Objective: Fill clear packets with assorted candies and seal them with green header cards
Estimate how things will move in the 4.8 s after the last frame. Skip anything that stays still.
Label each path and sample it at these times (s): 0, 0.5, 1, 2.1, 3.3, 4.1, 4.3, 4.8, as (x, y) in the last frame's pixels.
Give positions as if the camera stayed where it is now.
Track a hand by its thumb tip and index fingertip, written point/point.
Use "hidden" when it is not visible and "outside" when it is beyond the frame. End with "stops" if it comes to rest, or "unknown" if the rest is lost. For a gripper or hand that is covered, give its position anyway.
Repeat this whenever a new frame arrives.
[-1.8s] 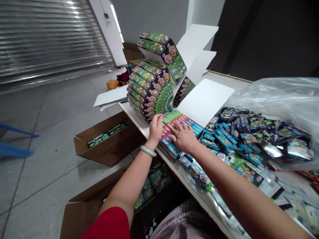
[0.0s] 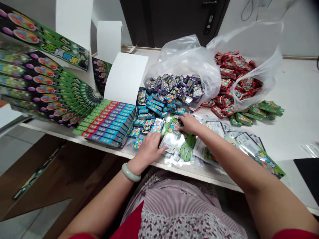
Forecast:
green and black printed candy packet: (172, 136) (168, 141) (162, 116) (188, 129) stops
white sheet of round stickers: (207, 153) (207, 153) (207, 153) (217, 150) (230, 126) (219, 142) (218, 149) (220, 160)
left hand: (167, 147)/(164, 137) (158, 140)/(157, 135) (158, 127)/(158, 126) (195, 142)/(197, 138) (212, 124)/(209, 118) (198, 134)/(198, 130) (197, 136)/(195, 136) (195, 137)/(192, 140)
right hand: (178, 129)/(179, 120) (173, 136)/(167, 131) unknown

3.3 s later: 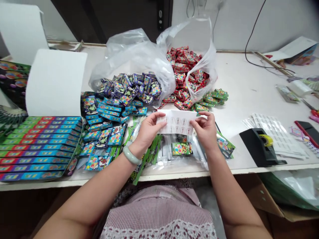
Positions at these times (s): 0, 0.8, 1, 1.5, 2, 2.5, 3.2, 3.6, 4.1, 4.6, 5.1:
white sheet of round stickers: (176, 123) (168, 141) (164, 149) (164, 162) (160, 161) (161, 164) (158, 162) (158, 166) (161, 167) (162, 169) (164, 170)
left hand: (167, 123)/(164, 117) (152, 137)/(153, 132) (150, 141)/(149, 140) (147, 143)/(146, 146) (149, 150)/(151, 148) (152, 149)/(150, 150) (155, 154)/(157, 154) (155, 152)/(155, 154) (150, 150)/(148, 154) (149, 149)/(145, 155) (155, 153)/(151, 151)
right hand: (191, 122)/(198, 115) (182, 138)/(182, 129) (184, 140)/(183, 139) (183, 143)/(185, 149) (174, 150)/(178, 151) (174, 152)/(179, 157) (170, 155)/(173, 157) (169, 158)/(171, 158) (169, 156)/(175, 161) (169, 158)/(174, 163) (171, 156)/(174, 158)

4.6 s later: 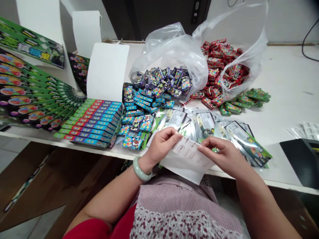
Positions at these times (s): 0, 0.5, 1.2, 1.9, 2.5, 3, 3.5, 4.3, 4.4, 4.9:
green and black printed candy packet: (173, 123) (173, 123) (173, 123) (173, 123) (166, 131) (165, 144) (160, 144) (156, 133) (157, 133) (155, 138)
white sheet of round stickers: (187, 159) (188, 160) (182, 131) (203, 147) stops
small green candy pack: hidden hidden (221, 142) (211, 143) hidden hidden hidden hidden (210, 144) (210, 144)
left hand: (182, 136)/(177, 141) (185, 141)/(181, 139) (179, 121)/(174, 117) (182, 129)/(181, 118) (166, 148)/(162, 132) (158, 138)/(158, 125) (154, 136)/(161, 133) (151, 129)/(151, 121) (153, 128)/(152, 120) (146, 130)/(148, 126)
right hand: (199, 147)/(204, 154) (200, 147)/(202, 150) (226, 149)/(226, 139) (216, 151)/(212, 141) (168, 123)/(174, 112) (170, 122)/(170, 114) (169, 132)/(172, 126) (173, 128)/(177, 107) (168, 138)/(173, 117) (160, 147)/(170, 148)

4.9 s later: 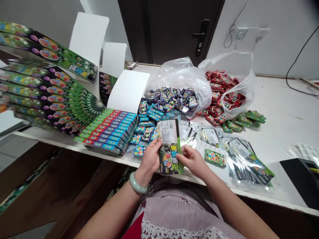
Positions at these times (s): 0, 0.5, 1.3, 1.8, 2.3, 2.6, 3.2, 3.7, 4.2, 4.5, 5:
green and black printed candy packet: (170, 147) (174, 167) (175, 176) (172, 178) (171, 181) (177, 178) (180, 172) (178, 171) (183, 174) (183, 178) (176, 177)
left hand: (164, 139)/(163, 136) (166, 144)/(164, 132) (167, 149)/(165, 146) (170, 149)/(167, 148) (166, 156)/(167, 157) (169, 152)/(169, 152) (172, 147)/(172, 145) (171, 147)/(171, 144) (178, 149)/(178, 148) (180, 151)/(180, 152) (181, 151)/(175, 149)
right hand: (174, 156)/(181, 158) (187, 163)/(191, 146) (188, 150)/(187, 145) (181, 151)/(183, 151) (185, 159)/(183, 158) (185, 156)/(183, 154) (227, 151)/(226, 149) (225, 152)/(225, 153) (229, 149)/(230, 151) (187, 149)/(192, 152) (178, 145)/(181, 147)

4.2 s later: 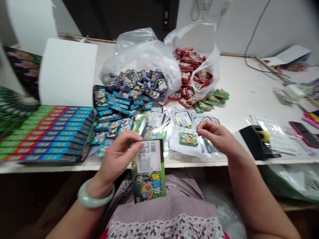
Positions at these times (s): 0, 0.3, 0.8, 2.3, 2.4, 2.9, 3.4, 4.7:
green and black printed candy packet: (149, 170) (143, 177) (138, 177) hidden (136, 142) (132, 137) (131, 138) (144, 138)
small green candy pack: hidden hidden hidden (207, 103) (208, 104) (185, 111) (182, 115) (169, 131)
right hand: (196, 131)/(197, 133) (145, 143)/(152, 146) (138, 139)/(143, 141) (208, 107)/(207, 106) (210, 105)/(208, 106) (191, 114)/(190, 112) (188, 116)/(185, 115) (170, 147)/(159, 122)

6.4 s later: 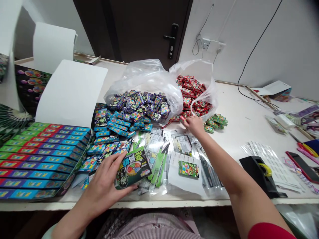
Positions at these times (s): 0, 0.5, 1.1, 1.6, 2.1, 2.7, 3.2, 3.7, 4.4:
green and black printed candy packet: (129, 169) (128, 172) (134, 176) (136, 176) (132, 176) (135, 177) (129, 174) (123, 177) (125, 183)
small red candy pack: (186, 118) (174, 143) (170, 162) (165, 157) (160, 169) (163, 165) (146, 164) (143, 166) hidden
left hand: (133, 181)/(127, 152) (134, 184)/(127, 155) (138, 190)/(130, 158) (140, 191)/(131, 158) (135, 191)/(128, 159) (140, 194)/(132, 159) (134, 188)/(124, 156) (131, 192)/(123, 159) (133, 200)/(123, 168)
right hand: (182, 122)/(183, 125) (175, 142)/(175, 131) (165, 156)/(167, 146) (165, 152)/(169, 145) (163, 159)/(163, 155) (159, 152)/(162, 148) (150, 160)/(144, 159) (145, 158)/(142, 156) (143, 170)/(143, 153)

